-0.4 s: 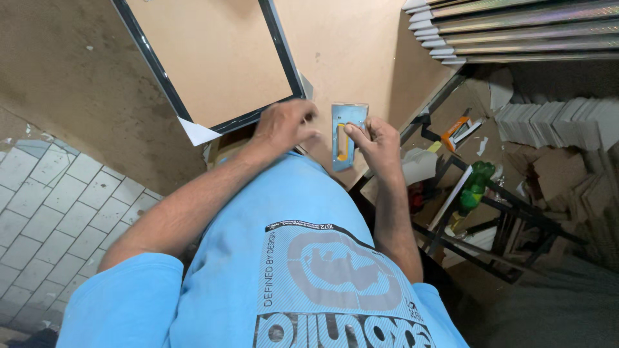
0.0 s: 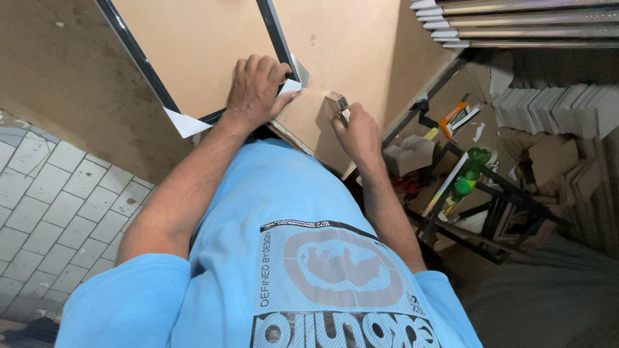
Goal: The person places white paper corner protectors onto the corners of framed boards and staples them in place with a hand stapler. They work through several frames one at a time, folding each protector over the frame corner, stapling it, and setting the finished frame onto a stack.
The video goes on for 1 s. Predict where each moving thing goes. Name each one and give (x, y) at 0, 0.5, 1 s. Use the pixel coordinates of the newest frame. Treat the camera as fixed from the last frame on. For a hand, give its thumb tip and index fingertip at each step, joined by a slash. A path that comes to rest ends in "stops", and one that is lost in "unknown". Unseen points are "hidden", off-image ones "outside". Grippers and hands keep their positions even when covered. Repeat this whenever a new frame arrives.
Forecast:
metal hand stapler with yellow trim: (339, 106) (331, 101) (306, 100)
left hand: (315, 87)/(308, 48) (310, 90)/(312, 62) (301, 94)/(296, 76)
right hand: (329, 113)/(347, 106) (312, 103)/(331, 107) (289, 104)/(315, 106)

